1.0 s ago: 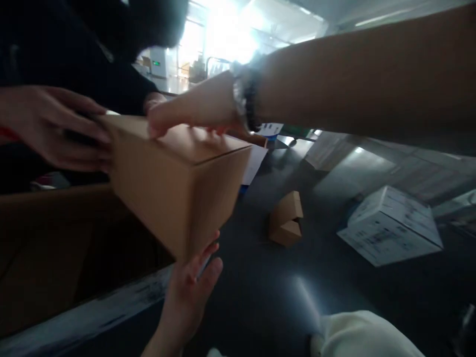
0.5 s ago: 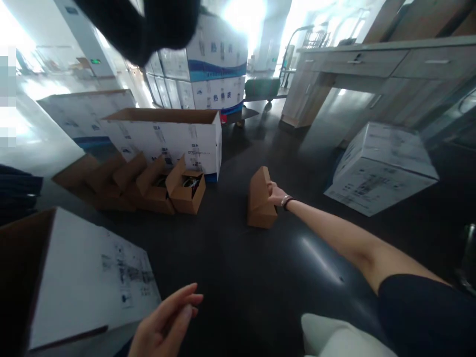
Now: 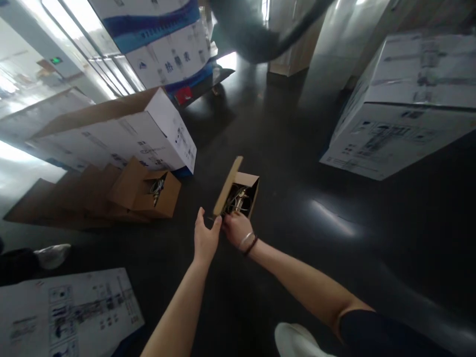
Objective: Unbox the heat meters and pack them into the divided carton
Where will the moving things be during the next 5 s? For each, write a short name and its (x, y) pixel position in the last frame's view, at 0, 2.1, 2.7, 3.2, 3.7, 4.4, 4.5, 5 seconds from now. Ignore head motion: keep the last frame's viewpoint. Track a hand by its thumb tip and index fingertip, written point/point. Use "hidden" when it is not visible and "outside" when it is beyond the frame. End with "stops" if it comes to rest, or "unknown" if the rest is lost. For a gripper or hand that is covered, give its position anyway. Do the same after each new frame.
small brown cardboard box: (238, 195) (232, 245) (231, 238) (236, 237) (242, 236) (258, 230) (260, 232) (264, 240)
heat meter with brass body and cables: (237, 201) (263, 215) (262, 241) (249, 244) (241, 247) (256, 240) (257, 242) hidden
left hand: (217, 220)/(204, 211) (212, 241)/(214, 235) (215, 246)/(219, 241) unknown
right hand: (226, 226)/(226, 225) (269, 217)/(264, 223) (261, 237)/(251, 223) (252, 242)/(245, 235) (249, 262)/(236, 231) (277, 234)/(279, 210) (278, 232)/(279, 211) (294, 225)/(289, 230)

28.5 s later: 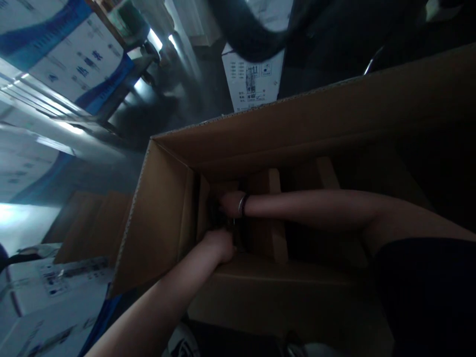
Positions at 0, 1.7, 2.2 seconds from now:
small brown cardboard box: (217, 213) (226, 208) (227, 207)
left hand: (235, 246)/(230, 240) (245, 209)/(232, 190) (236, 237)/(240, 206)

